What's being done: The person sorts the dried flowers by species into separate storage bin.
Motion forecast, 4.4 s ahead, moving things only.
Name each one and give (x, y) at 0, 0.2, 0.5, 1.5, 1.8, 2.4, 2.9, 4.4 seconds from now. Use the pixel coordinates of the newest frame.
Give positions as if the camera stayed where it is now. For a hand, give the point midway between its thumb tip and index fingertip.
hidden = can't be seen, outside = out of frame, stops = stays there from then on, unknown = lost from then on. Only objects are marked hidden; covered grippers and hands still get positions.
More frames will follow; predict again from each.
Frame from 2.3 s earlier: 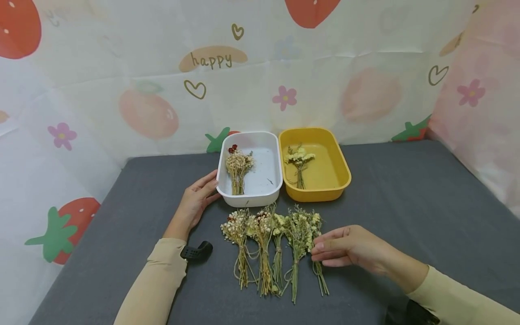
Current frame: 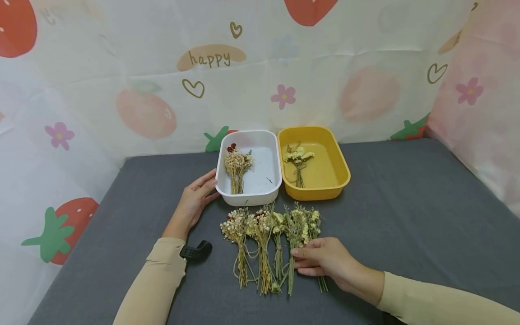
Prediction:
green dried flower bunch with grassy spikes: (295, 243) (295, 242) (298, 242) (305, 221) (310, 192) (313, 162) (308, 153) (297, 161)
right hand: (286, 247) (287, 246) (291, 247) (301, 224) (306, 200) (307, 170) (307, 158) (292, 164)

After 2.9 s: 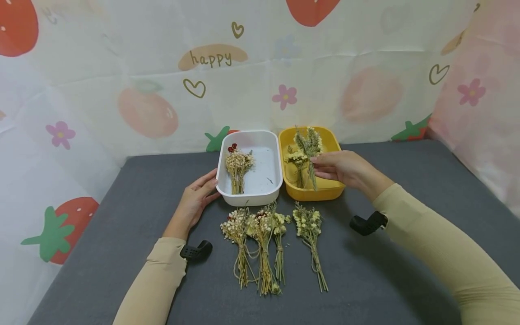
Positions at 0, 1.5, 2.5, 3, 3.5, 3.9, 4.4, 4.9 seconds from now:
green dried flower bunch with grassy spikes: (310, 153) (298, 161) stops
right hand: (308, 159) (293, 164) (301, 165) (307, 164) (311, 186) (310, 210) (311, 226) (306, 237)

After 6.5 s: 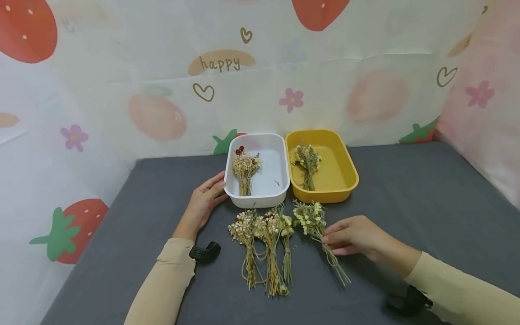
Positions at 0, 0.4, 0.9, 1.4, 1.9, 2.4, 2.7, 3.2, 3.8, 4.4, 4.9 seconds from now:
green dried bunch with small pale yellow flowers: (319, 237) (317, 214) (310, 181) (307, 163) (306, 156) (304, 160) stops
right hand: (314, 232) (315, 211) (306, 183) (304, 162) (302, 156) (300, 158) (297, 162) (301, 160) (292, 187) (280, 226) (278, 239)

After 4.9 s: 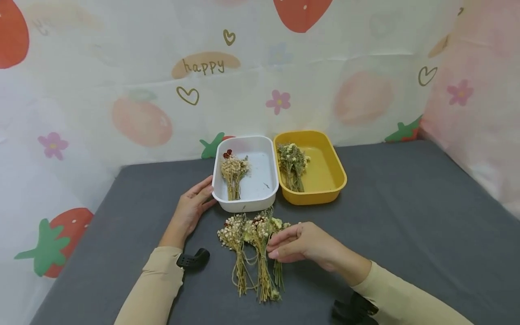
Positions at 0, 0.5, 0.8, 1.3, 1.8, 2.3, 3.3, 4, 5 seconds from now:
cream and red dried bunch with tan stems: (262, 253) (262, 253) (262, 253) (262, 253) (262, 254) (268, 253) (276, 224) (264, 185) (249, 164)
right hand: (266, 243) (264, 251) (265, 253) (262, 249) (258, 251) (264, 253) (273, 220) (261, 185) (245, 168)

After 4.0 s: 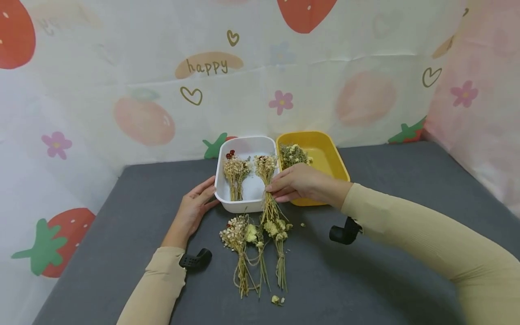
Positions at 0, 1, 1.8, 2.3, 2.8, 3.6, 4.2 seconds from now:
cream and red dried bunch with tan stems: (267, 186) (252, 164) (239, 174) stops
right hand: (263, 186) (248, 168) (240, 175) (241, 177) (242, 178) (243, 178) (258, 187)

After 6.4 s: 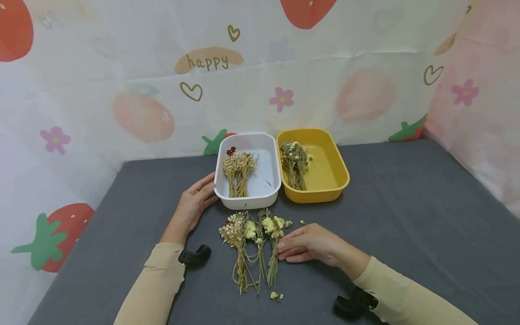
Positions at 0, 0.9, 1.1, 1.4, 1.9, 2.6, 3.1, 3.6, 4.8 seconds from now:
dried bunch with large yellow blossoms: (275, 244) (272, 245) (273, 245) (274, 243) (282, 242) (295, 219) (305, 193) (313, 171) (311, 156)
right hand: (273, 239) (266, 246) (266, 245) (269, 242) (277, 236) (290, 217) (301, 193) (307, 170) (309, 156)

